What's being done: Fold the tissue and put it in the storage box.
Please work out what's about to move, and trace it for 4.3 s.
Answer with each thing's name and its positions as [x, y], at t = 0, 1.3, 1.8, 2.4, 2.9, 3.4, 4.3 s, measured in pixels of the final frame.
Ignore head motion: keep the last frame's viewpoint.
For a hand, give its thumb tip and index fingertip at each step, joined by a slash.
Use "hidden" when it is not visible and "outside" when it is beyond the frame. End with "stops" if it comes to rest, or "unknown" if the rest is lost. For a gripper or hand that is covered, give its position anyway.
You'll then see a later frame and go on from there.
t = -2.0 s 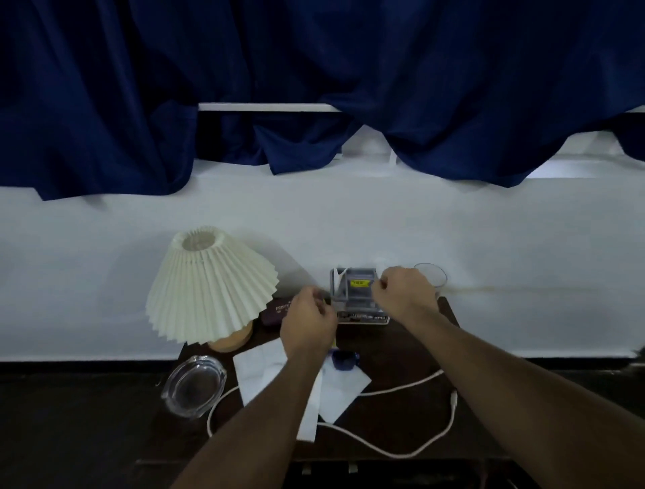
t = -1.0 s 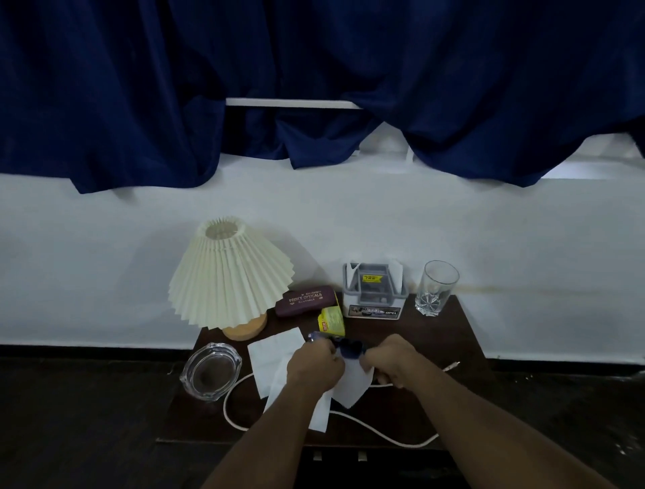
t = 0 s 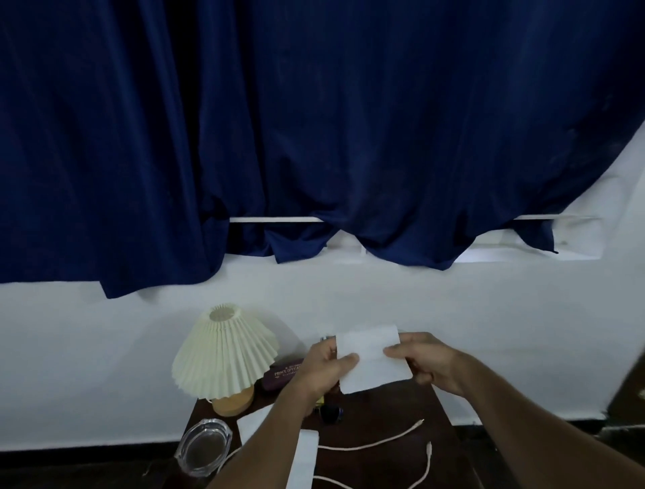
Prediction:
white paper tissue: [373, 359] [364, 354] [360, 324] [344, 330] [340, 334] stops
white paper tissue: [302, 459] [302, 459] [302, 459] [302, 459] [302, 459] [302, 459] [291, 467]
left hand: [357, 356]/[360, 345] [351, 352]/[341, 343] [341, 333]/[344, 334] [326, 338]/[329, 340] [323, 345]/[327, 345] [311, 356]/[312, 358] [273, 454]/[254, 444]
right hand: [386, 356]/[379, 352] [370, 343]/[370, 344] [367, 315]/[364, 313] [349, 320]/[344, 325] [346, 329]/[340, 330] [344, 312]/[346, 307] [301, 457]/[317, 439]

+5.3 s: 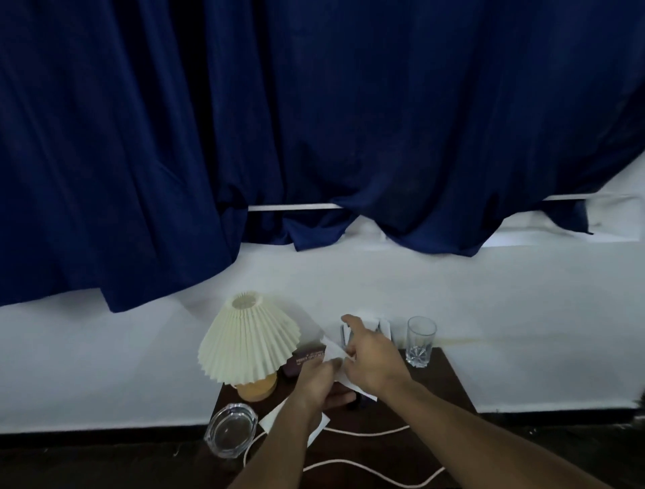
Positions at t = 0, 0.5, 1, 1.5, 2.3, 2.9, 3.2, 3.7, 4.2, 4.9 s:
white paper tissue: [342, 367] [349, 356] [364, 354] [374, 326] [364, 331] stops
white paper tissue: [282, 419] [282, 419] [282, 419] [282, 419] [282, 419] [282, 419] [307, 414] [312, 395] [389, 364] [401, 356]
left hand: [340, 365]/[353, 363] [342, 349]/[349, 353] [347, 352]/[352, 352] [348, 365]/[352, 370] [348, 373]/[352, 375] [315, 383]/[313, 377] [305, 407]/[290, 389] [312, 376]/[306, 380] [381, 342]/[381, 339] [387, 336]/[392, 339]
right hand: [345, 360]/[341, 317] [361, 365]/[346, 327] [374, 357]/[376, 353] [383, 312]/[381, 304] [367, 319]/[363, 316] [375, 314]/[376, 307] [392, 324]/[390, 321] [381, 348]/[378, 351] [381, 363]/[378, 355] [405, 344]/[404, 341]

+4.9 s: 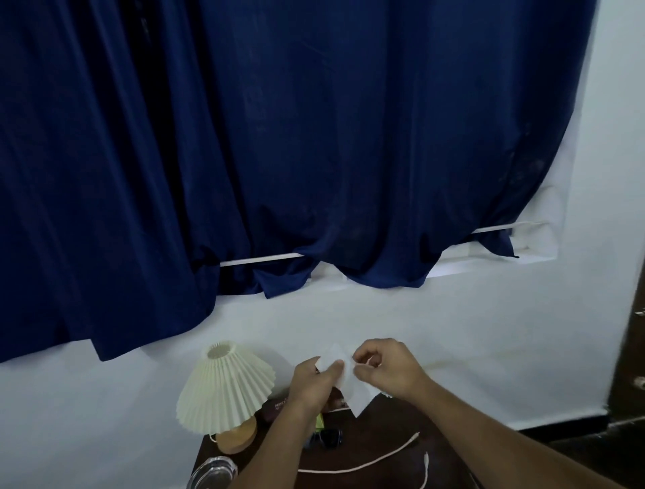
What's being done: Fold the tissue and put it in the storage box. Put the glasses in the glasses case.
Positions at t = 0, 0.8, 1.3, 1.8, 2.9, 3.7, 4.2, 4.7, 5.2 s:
white paper tissue: [351, 381] [342, 380] [342, 387] [340, 369] [344, 386] stops
yellow snack wrapper: [319, 422] [319, 422] [319, 422] [319, 422] [319, 422] [319, 422] [316, 421] [318, 385] [373, 375]
left hand: [341, 366]/[346, 367] [331, 377]/[337, 372] [324, 395]/[328, 396] [320, 417]/[325, 419] [308, 413]/[312, 416] [291, 425]/[291, 420] [293, 420]/[295, 417] [296, 387]/[304, 396] [372, 379]/[379, 381]
right hand: [358, 371]/[356, 368] [350, 380]/[355, 378] [357, 380]/[358, 381] [342, 355]/[341, 356] [345, 353]/[342, 347] [323, 412]/[322, 413] [311, 404]/[321, 404] [325, 371]/[328, 373] [381, 373]/[387, 364]

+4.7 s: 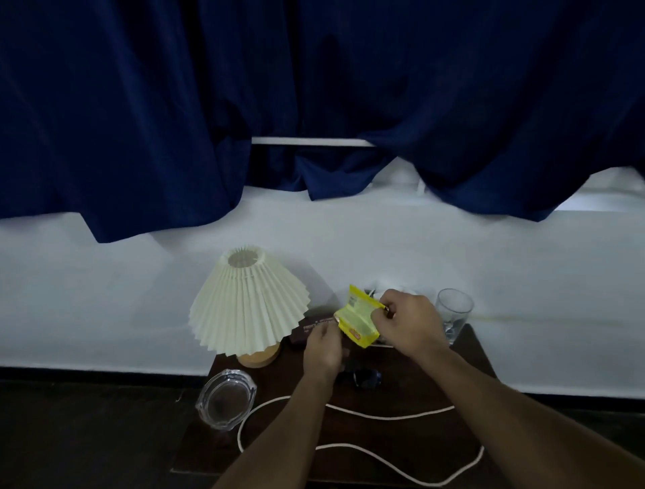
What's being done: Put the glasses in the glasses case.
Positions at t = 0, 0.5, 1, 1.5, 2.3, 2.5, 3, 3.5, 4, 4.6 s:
yellow snack wrapper: [360, 317] [434, 322] outside outside stops
maroon glasses case: [310, 329] [310, 329] [310, 329] [310, 329] [310, 329] [314, 326] [308, 327] [325, 323] [383, 300] [391, 281]
left hand: [336, 319]/[344, 329] [454, 337]/[464, 343] [629, 459]/[620, 462] [519, 401]/[507, 391] [316, 344]/[316, 338] [316, 342]/[317, 338] [308, 342]/[313, 338] [330, 351]/[330, 359] [398, 312]/[398, 314] [413, 286]/[414, 284]
right hand: [380, 309]/[383, 312] [474, 336]/[479, 322] outside outside [332, 340]/[330, 332] [327, 332]/[322, 316] [323, 332]/[315, 318] [337, 334]/[337, 314] [397, 325]/[405, 320] [413, 296]/[401, 284]

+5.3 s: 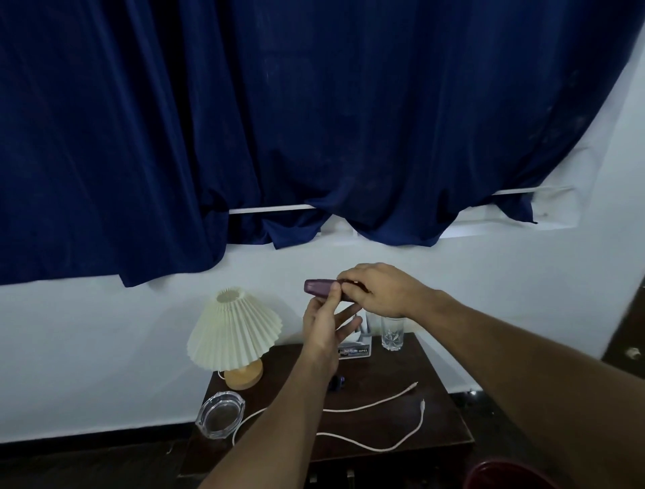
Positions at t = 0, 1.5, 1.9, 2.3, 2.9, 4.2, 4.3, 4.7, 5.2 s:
maroon glasses case: [335, 290] [313, 334] [294, 374] [285, 387] [308, 373] [329, 335] [330, 337] [337, 333] [323, 332]
dark blue sunglasses: [335, 383] [335, 383] [325, 380] [317, 377] [334, 333] [325, 343] [334, 347] [340, 345] hidden
left hand: [338, 285]/[344, 291] [296, 339]/[307, 338] [277, 380]/[285, 378] [266, 391]/[277, 385] [293, 376]/[300, 373] [322, 350]/[339, 342] [323, 350]/[338, 343] [322, 345]/[336, 338] [307, 330]/[331, 327]
right hand: [345, 286]/[339, 289] [355, 306]/[354, 322] [330, 372]/[330, 368] [316, 375]/[320, 374] [346, 335]/[349, 338] [328, 344]/[332, 334] [333, 325]/[332, 315] [360, 309]/[354, 314] [340, 335]/[337, 325]

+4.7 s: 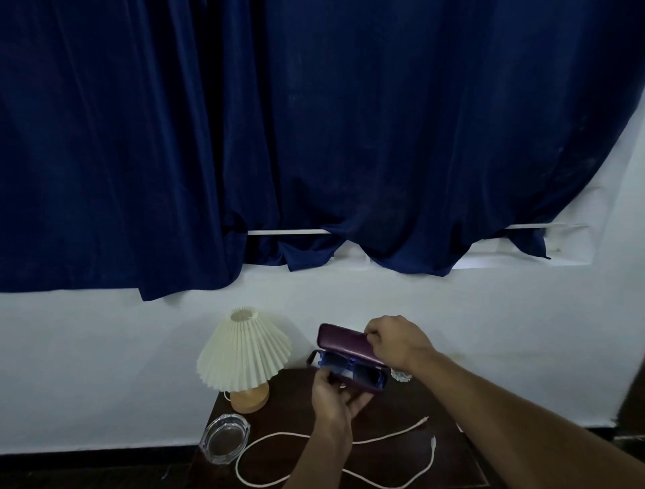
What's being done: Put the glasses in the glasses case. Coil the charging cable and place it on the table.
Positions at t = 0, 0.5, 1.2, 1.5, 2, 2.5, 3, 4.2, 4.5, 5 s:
maroon glasses case: [351, 359] [337, 357] [323, 363] [312, 381] [297, 380] stops
left hand: [335, 370]/[348, 364] [320, 354]/[343, 353] [319, 359]/[329, 361] [310, 377]/[321, 380] [296, 389]/[303, 390] [290, 386]/[290, 380] [292, 385]/[293, 380] [328, 367]/[334, 369] [367, 395]/[371, 393] [410, 439]/[413, 442]
right hand: [374, 336]/[367, 341] [354, 361]/[351, 350] [336, 374]/[336, 354] [325, 395]/[324, 370] [307, 390]/[306, 374] [306, 378]/[303, 365] [303, 381]/[302, 367] [340, 368]/[334, 369] [393, 401]/[393, 392] [439, 437]/[447, 435]

